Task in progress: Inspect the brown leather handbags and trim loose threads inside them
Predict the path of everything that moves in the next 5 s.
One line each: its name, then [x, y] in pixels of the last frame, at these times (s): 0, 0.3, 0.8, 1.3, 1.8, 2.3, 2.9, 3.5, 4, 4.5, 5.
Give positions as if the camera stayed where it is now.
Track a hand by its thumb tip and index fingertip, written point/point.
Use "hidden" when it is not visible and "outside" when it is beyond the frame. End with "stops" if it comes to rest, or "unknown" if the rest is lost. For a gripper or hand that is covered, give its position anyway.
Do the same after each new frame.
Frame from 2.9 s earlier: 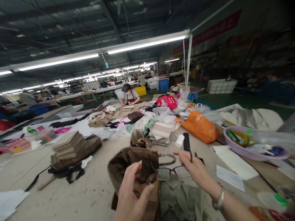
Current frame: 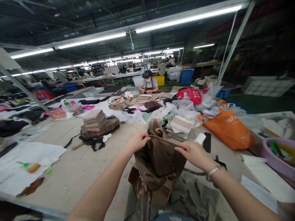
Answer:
left hand: [149, 138]/[148, 140] [152, 137]/[151, 138] [152, 137]/[150, 139] [148, 139]/[147, 139] [147, 138]/[146, 140] [146, 140]/[145, 142] [146, 140]/[146, 137] [145, 141]/[145, 140] [144, 141]/[145, 141] [143, 139]/[144, 141] [143, 139]/[142, 140]
right hand: [176, 147]/[179, 152] [169, 150]/[172, 140] [156, 136]/[158, 138] [156, 135]/[159, 138] [153, 137]/[151, 135] [152, 137]/[153, 138] stops

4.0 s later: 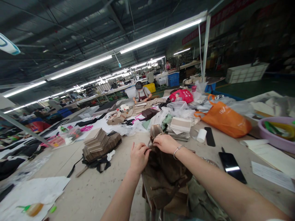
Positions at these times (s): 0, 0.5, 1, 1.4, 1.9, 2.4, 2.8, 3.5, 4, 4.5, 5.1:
right hand: [154, 144]/[155, 145] [154, 144]/[155, 145] [154, 144]/[155, 145] [154, 144]/[155, 145] [154, 145]/[155, 145] [154, 144]/[155, 145] [154, 145]/[156, 145] [150, 146]/[150, 146] [151, 145]/[152, 146] [149, 146]/[151, 146] [149, 148]/[151, 148]

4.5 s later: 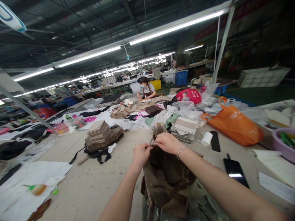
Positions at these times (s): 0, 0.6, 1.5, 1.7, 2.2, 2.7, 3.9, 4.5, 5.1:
brown leather handbag: [167, 177] [166, 176] [167, 178] [168, 178] [167, 179] [167, 182] [143, 162] [170, 178] [165, 178]
right hand: [154, 144]/[155, 145] [152, 146]/[155, 147] [153, 148]/[155, 145] [159, 144]/[160, 144] [158, 144]/[159, 143] [156, 144]/[157, 143] [195, 167]/[179, 170] [190, 175]/[189, 176] [186, 180]/[181, 176]

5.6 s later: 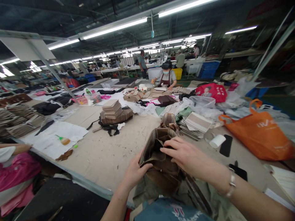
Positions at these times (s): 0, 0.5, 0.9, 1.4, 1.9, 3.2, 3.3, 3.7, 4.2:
brown leather handbag: [163, 162] [162, 163] [161, 163] [161, 162] [161, 160] [159, 162] [157, 161] stops
left hand: [150, 164]/[147, 147] [146, 160]/[145, 153] [143, 161]/[143, 156] [141, 161]/[142, 158] [140, 160]/[140, 158] [137, 156]/[138, 151] [135, 155]/[135, 149] [140, 147]/[137, 141] [140, 148]/[137, 140]
right hand: [173, 157]/[163, 152] [159, 142]/[162, 143] [156, 138]/[159, 139] [155, 138]/[158, 138] [153, 136]/[155, 137] [151, 134]/[149, 134] [151, 134]/[149, 135] [150, 132]/[149, 134] [152, 141]/[150, 138]

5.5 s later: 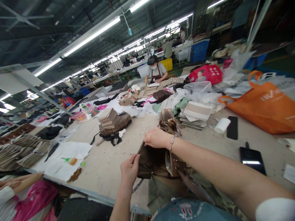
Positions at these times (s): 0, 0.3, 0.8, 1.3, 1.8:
left hand: [139, 156]/[140, 159] [139, 156]/[140, 161] [140, 156]/[140, 162] [142, 160]/[142, 154] [144, 143]/[143, 147]
right hand: [145, 145]/[148, 143] [148, 141]/[151, 140] [147, 140]/[150, 137] stops

